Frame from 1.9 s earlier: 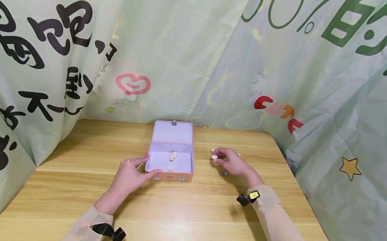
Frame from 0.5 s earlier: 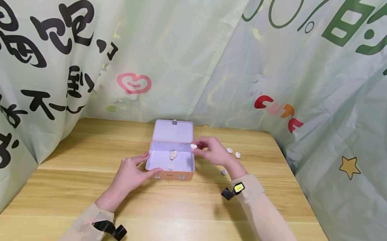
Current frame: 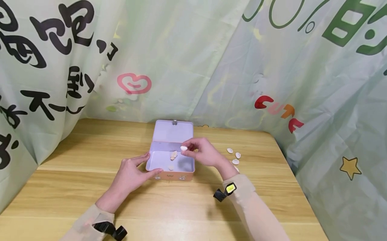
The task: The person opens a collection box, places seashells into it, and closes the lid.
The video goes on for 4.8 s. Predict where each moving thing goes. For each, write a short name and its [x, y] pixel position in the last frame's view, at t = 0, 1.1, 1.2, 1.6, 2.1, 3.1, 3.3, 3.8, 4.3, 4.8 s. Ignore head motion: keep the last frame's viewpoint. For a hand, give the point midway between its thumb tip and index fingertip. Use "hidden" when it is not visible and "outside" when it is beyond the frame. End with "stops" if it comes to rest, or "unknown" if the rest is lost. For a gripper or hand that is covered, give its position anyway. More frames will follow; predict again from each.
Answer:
small white seashell: [184, 148] [173, 151] [172, 152] [174, 166] stops
right hand: [184, 151] [173, 156] [173, 156] [174, 154] [184, 153] [225, 152] [230, 151] stops

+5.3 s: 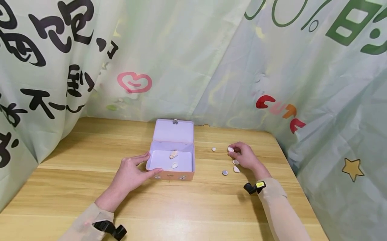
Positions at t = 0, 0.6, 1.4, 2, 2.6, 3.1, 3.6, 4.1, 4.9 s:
white oval seashell: [230, 149] [227, 143] [207, 141] [188, 145] [176, 151] [173, 152] [173, 165] stops
right hand: [232, 151] [229, 144] [208, 143] [188, 147] [177, 154] [174, 155] [180, 151] [200, 148] [216, 149]

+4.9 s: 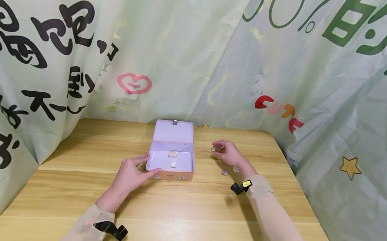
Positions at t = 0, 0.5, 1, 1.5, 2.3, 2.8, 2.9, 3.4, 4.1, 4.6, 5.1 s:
tiny round pale seashell: [213, 149] [213, 150] [214, 149] [210, 144] [193, 143] [182, 145] [180, 146] [172, 150] [172, 160] stops
right hand: [215, 149] [215, 151] [216, 150] [211, 145] [194, 146] [182, 149] [180, 150] [172, 154] [174, 152] [197, 148] [229, 148]

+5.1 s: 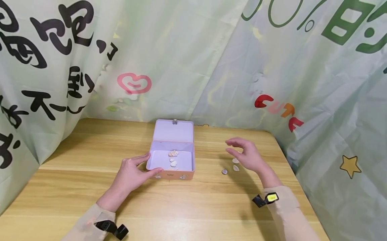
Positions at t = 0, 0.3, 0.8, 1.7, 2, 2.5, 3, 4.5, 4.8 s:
white oval seashell: [237, 155] [237, 155] [238, 154] [240, 151] [235, 148] [219, 145] [200, 146] [177, 151] [177, 154]
right hand: [229, 148] [238, 148] [242, 154] [241, 152] [236, 150] [219, 148] [199, 149] [176, 155] [177, 154]

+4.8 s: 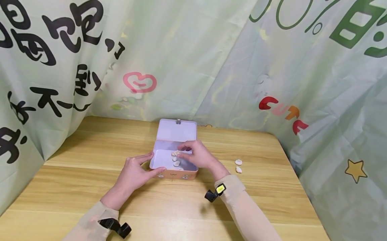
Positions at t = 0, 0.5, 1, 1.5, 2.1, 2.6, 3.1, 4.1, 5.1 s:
white ridged seashell: [239, 162] [239, 162] [239, 162] [239, 162] [239, 162] [239, 161] [240, 160] [226, 146] [190, 148]
right hand: [180, 154] [189, 150] [210, 149] [226, 150] [238, 156] [241, 162] [241, 161] [226, 148] [190, 150]

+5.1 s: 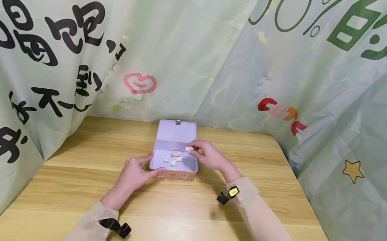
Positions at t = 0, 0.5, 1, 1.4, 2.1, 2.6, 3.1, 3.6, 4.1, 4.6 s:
white ridged seashell: [189, 149] [179, 149] [174, 150] [172, 158] stops
round blue-gray seashell: [227, 173] [227, 173] [227, 173] [227, 173] [227, 173] [227, 173] [227, 173] [227, 173] [228, 173] [227, 162]
right hand: [189, 150] [180, 151] [176, 153] [175, 153] [192, 151] [214, 156] [226, 165] [228, 173] [229, 173] [228, 164]

